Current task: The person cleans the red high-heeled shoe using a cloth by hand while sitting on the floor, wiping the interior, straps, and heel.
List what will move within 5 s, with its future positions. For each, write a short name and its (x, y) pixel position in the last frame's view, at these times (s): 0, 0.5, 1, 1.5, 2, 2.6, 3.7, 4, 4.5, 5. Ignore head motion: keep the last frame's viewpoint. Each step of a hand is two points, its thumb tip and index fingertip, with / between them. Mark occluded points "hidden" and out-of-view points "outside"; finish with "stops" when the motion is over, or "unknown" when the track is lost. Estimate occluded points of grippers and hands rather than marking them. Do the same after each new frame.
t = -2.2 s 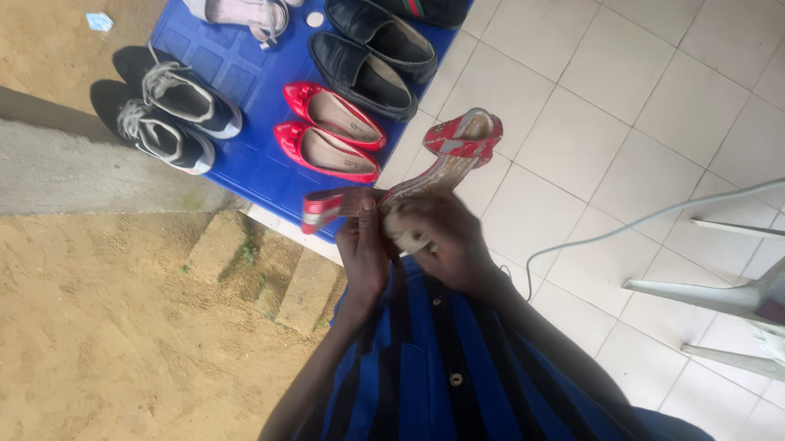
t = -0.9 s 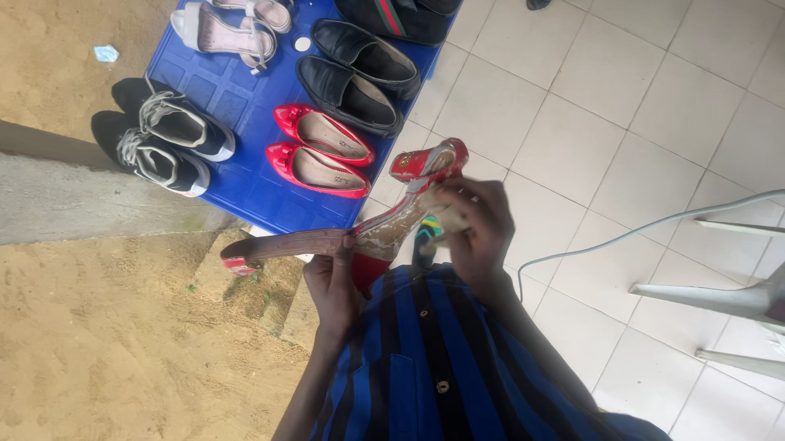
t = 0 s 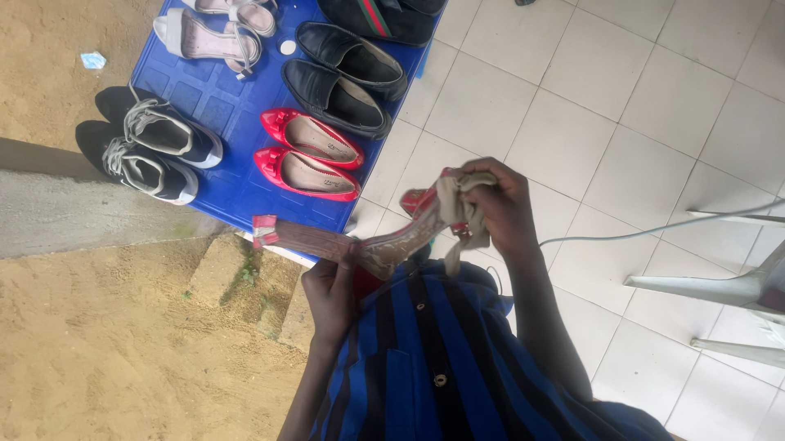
red high-heeled sandal with silver stripe: (405, 239) (394, 238) (393, 227) (388, 189) (384, 211) (394, 206) (397, 176) (359, 156) (378, 171) (390, 205)
beige cleaning cloth: (464, 208) (445, 200) (439, 204) (438, 189) (390, 232) (400, 238) (395, 260) (417, 242) (415, 253) (435, 247)
left hand: (351, 247)/(358, 245) (348, 247)/(355, 244) (363, 251)/(353, 223) (363, 245)/(340, 193) (370, 238)/(363, 233) (370, 234)/(356, 230) (362, 223)/(345, 227) (346, 224)/(348, 211) (367, 230)/(363, 209) (397, 263)/(378, 214)
right hand: (473, 198)/(462, 176) (458, 196)/(453, 175) (431, 216)/(431, 186) (439, 198)/(435, 165) (392, 242)/(372, 226) (396, 241)/(379, 227) (405, 260)/(380, 245) (410, 245)/(397, 227) (415, 247)/(407, 230) (433, 242)/(421, 223)

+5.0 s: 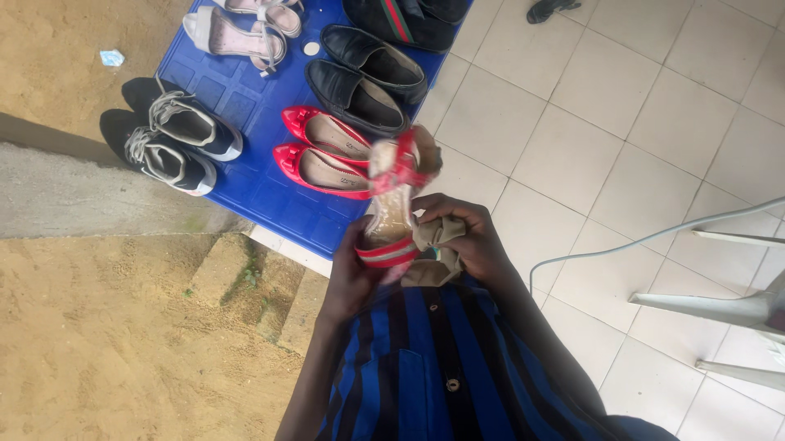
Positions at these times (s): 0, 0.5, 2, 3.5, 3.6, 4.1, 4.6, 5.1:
red high-heeled sandal with silver stripe: (392, 206) (419, 197) (408, 203) (404, 217) (401, 213) (398, 224) (407, 222) (401, 236)
beige cleaning cloth: (435, 249) (436, 239) (453, 212) (445, 229) (435, 235) (442, 251) (449, 250) (455, 239)
left hand: (397, 264)/(380, 215) (426, 244)/(396, 195) (413, 228)/(402, 191) (409, 231)/(412, 230) (406, 229)/(410, 229) (415, 236)/(393, 237) (431, 237)/(422, 224) (381, 216)/(407, 223)
right hand: (433, 244)/(422, 224) (433, 230)/(429, 218) (452, 209)/(448, 196) (441, 222)/(439, 207) (431, 236)/(430, 220) (443, 238)/(430, 222) (447, 242)/(439, 222) (449, 230)/(449, 216)

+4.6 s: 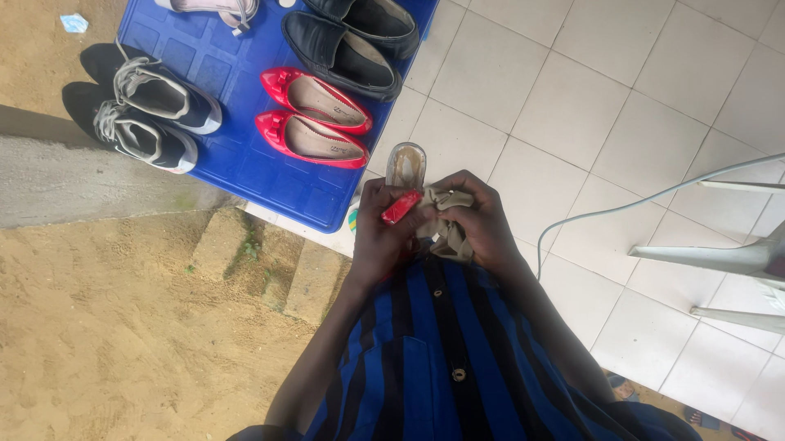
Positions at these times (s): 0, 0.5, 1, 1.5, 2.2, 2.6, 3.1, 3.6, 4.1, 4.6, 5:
red high-heeled sandal with silver stripe: (402, 196) (396, 210) (401, 208) (400, 209) (398, 212) (396, 214) (380, 197) (364, 223) (343, 223) (350, 212) (362, 203)
beige cleaning cloth: (446, 223) (453, 211) (443, 213) (444, 205) (425, 225) (423, 211) (417, 222) (453, 222) (428, 223) (425, 232) (423, 239)
left hand: (428, 211)/(418, 197) (374, 191)/(402, 196) (351, 188)/(403, 173) (361, 184)/(407, 184) (363, 192)/(395, 193) (362, 184)/(397, 191) (336, 174)/(382, 161) (425, 239)/(410, 225) (430, 249)/(417, 223) (427, 231)/(402, 182) (404, 230)/(369, 195)
right hand: (445, 215)/(436, 194) (447, 203)/(447, 187) (435, 206)/(432, 186) (441, 198)/(445, 178) (411, 239)/(406, 222) (414, 214)/(417, 201) (433, 224)/(419, 204) (440, 209)/(444, 184) (424, 265)/(406, 208) (412, 250)/(405, 219) (417, 220)/(412, 216)

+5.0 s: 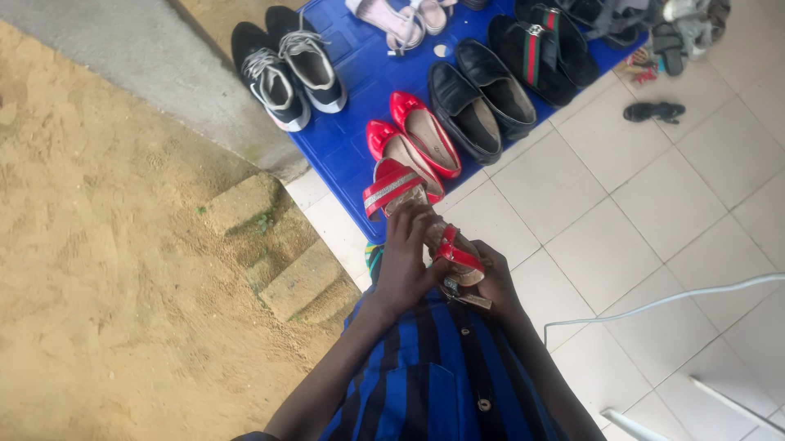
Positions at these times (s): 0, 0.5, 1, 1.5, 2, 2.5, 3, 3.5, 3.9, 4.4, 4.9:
red high-heeled sandal with silver stripe: (420, 218) (398, 211) (387, 204) (376, 212) (360, 193) (320, 164) (328, 169) (339, 162) (349, 151) (360, 136) (360, 136)
beige cleaning cloth: (458, 275) (451, 281) (426, 281) (420, 278) (413, 254) (355, 226) (345, 218) (356, 214) (375, 194) (411, 161) (416, 116)
left hand: (451, 260)/(437, 215) (411, 244)/(410, 238) (406, 247)/(400, 229) (400, 250)/(395, 234) (389, 237)/(381, 224) (344, 204)/(346, 193) (346, 201)/(349, 202) (330, 172)/(329, 171) (345, 151)/(337, 141) (400, 170)/(404, 97) (393, 132)/(409, 117)
right hand: (456, 256)/(452, 250) (441, 236)/(436, 245) (421, 240)/(417, 244) (409, 243)/(414, 248) (398, 224)/(400, 219) (351, 199)/(355, 191) (352, 190)/(358, 190) (359, 186)/(372, 189) (386, 170)/(392, 172) (435, 137)/(432, 132) (440, 113)/(438, 105)

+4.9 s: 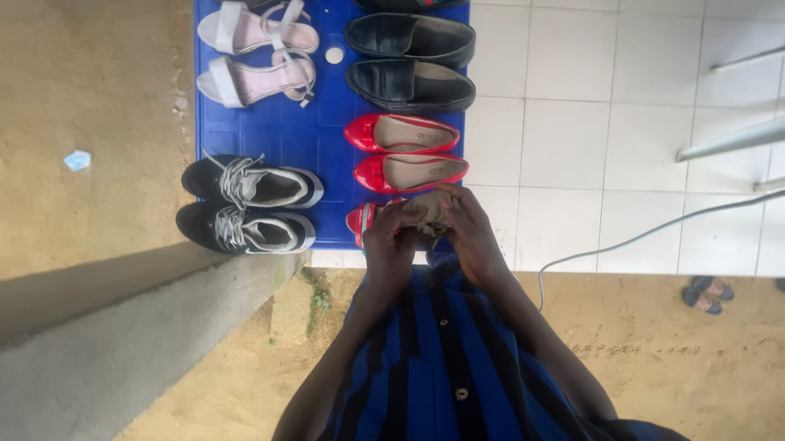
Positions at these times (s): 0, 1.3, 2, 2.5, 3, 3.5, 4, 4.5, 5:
beige cleaning cloth: (427, 214) (492, 236) (630, 293) (618, 250) (604, 140) (603, 15) outside (466, 2) outside
left hand: (414, 237)/(420, 217) (477, 254)/(473, 232) (586, 294)/(594, 294) (600, 275)/(596, 264) (569, 161)/(562, 166) (589, 51)/(592, 40) (531, 19)/(524, 12) (467, 26)/(453, 15) outside
right hand: (452, 204)/(438, 190) (486, 251)/(504, 230) (612, 304)/(633, 268) (614, 259)/(614, 235) (596, 157)/(601, 130) (581, 47)/(591, 24) (531, 24)/(527, 6) (479, 23)/outside outside

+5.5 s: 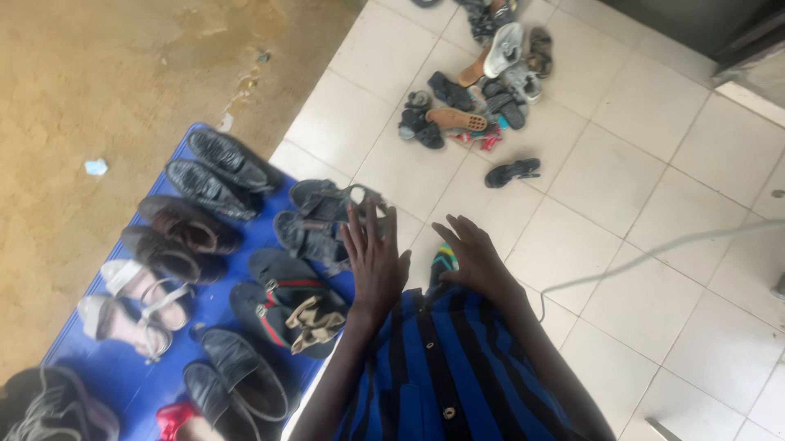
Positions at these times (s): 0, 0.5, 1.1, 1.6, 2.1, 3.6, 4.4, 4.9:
red high-heeled sandal with silver stripe: (477, 137) (477, 137) (477, 137) (477, 137) (477, 137) (474, 120) (522, 247) (507, 332)
left hand: (408, 253)/(391, 209) (450, 238)/(440, 195) (462, 173)/(436, 152) (440, 164)/(432, 163) (442, 145)/(437, 158) (445, 138)/(447, 140) (469, 241)/(497, 238) (468, 306)/(479, 308)
right hand: (444, 278)/(437, 225) (481, 234)/(496, 192) (463, 186)/(484, 158) (439, 173)/(452, 162) (449, 154)/(457, 168) (462, 128)/(462, 126) (521, 249)/(524, 242) (472, 326)/(492, 330)

